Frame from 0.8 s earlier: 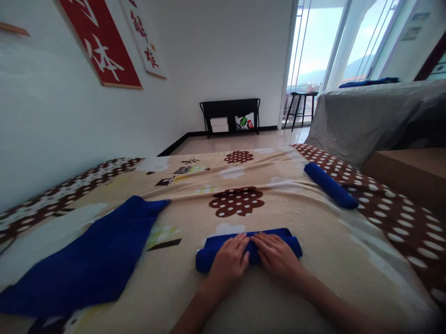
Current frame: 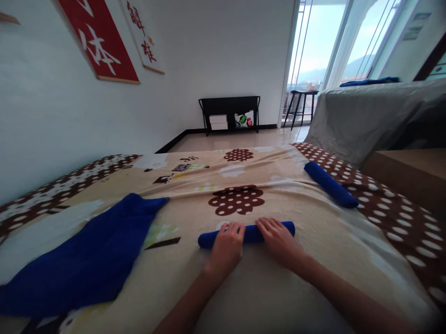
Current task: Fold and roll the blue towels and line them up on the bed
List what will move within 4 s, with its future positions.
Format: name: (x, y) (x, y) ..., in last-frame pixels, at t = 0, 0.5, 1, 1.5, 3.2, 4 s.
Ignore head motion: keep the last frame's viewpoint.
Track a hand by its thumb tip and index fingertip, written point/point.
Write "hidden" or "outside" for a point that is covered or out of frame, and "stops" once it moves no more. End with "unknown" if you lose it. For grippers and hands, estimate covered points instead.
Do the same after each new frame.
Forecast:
blue towel: (249, 234) (245, 231) (279, 206) (324, 235) (313, 180) (313, 180)
blue towel: (89, 255) (89, 255) (89, 255) (89, 255) (147, 238) (321, 279)
left hand: (237, 238)/(244, 228) (223, 247)/(226, 228) (239, 250)/(238, 231) (283, 305)/(276, 257) (237, 216)/(228, 226) (252, 239)/(249, 234)
right hand: (266, 235)/(256, 227) (276, 239)/(268, 222) (323, 185)/(311, 159) (339, 210)/(317, 186) (275, 215)/(264, 216) (322, 218)/(325, 212)

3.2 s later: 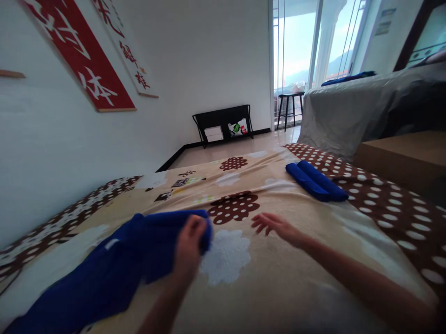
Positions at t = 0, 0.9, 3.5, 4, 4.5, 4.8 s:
blue towel: (143, 252) (276, 267) (224, 200) (231, 227) (240, 260) (239, 258)
left hand: (224, 224)/(219, 235) (232, 242)/(229, 238) unknown
right hand: (265, 219)/(256, 221) (292, 216)/(294, 211) (339, 180)/(332, 174) unknown

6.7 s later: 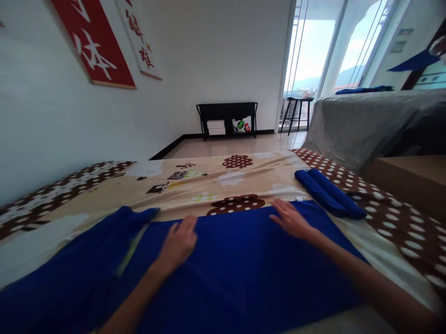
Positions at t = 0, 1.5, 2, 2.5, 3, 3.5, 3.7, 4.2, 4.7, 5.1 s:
blue towel: (237, 267) hidden (239, 271) (240, 271) (236, 263) (239, 268) (240, 271) (239, 266) (237, 262) (266, 195)

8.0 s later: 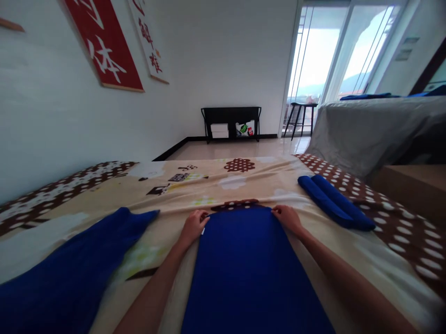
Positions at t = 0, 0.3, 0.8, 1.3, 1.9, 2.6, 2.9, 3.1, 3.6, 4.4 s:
blue towel: (247, 269) (247, 261) (249, 261) (245, 260) (249, 272) (249, 281) (250, 277) (253, 276) (249, 269) (250, 280)
left hand: (212, 214)/(209, 214) (211, 216)/(209, 217) (207, 211)/(205, 215) (234, 224)/(235, 211) (221, 310)/(228, 279) outside outside outside outside outside
right hand: (271, 210)/(274, 209) (274, 213)/(275, 215) (275, 206)/(276, 208) (247, 222)/(246, 210) (282, 296)/(274, 264) outside/(312, 324) outside/(317, 331) outside (330, 326)/(323, 316) outside/(321, 319)

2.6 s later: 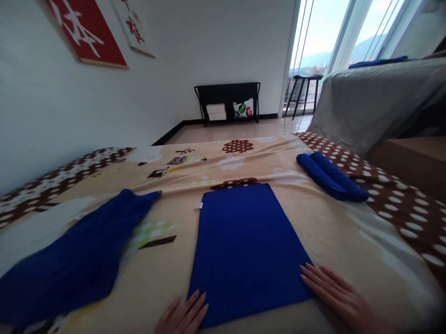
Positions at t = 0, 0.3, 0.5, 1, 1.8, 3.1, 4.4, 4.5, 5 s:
blue towel: (245, 244) (245, 241) (248, 240) (245, 235) (246, 243) (244, 235) stops
left hand: (192, 318)/(212, 299) (187, 322)/(210, 303) (179, 332)/(203, 312) (186, 300)/(191, 290) (262, 313)/(268, 286) (228, 280)/(234, 268) (182, 275)/(186, 253) (187, 288)/(197, 269) (191, 283)/(203, 270)
right hand: (315, 294)/(298, 273) (319, 288)/(302, 278) (326, 293)/(311, 284) (314, 274)/(309, 267) (318, 286)/(306, 269) (277, 272)/(267, 260) (299, 254)/(295, 232) (305, 264)/(294, 246) (303, 253)/(291, 244)

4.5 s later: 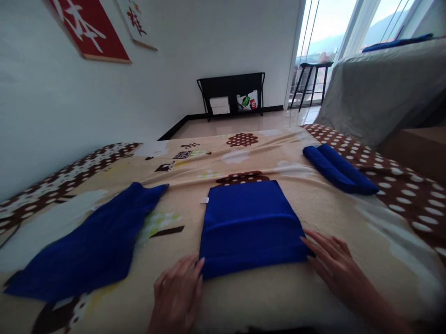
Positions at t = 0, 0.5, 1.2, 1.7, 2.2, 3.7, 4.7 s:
left hand: (196, 276)/(205, 258) (199, 272)/(211, 260) (205, 266)/(209, 247) (202, 259)/(203, 242) (205, 263)/(215, 253) (211, 207)/(210, 204) (217, 210)/(222, 199)
right hand: (310, 257)/(300, 239) (309, 246)/(297, 238) (291, 252)/(289, 232) (304, 243)/(301, 225) (305, 247)/(296, 244) (280, 199)/(281, 198) (274, 205)/(269, 190)

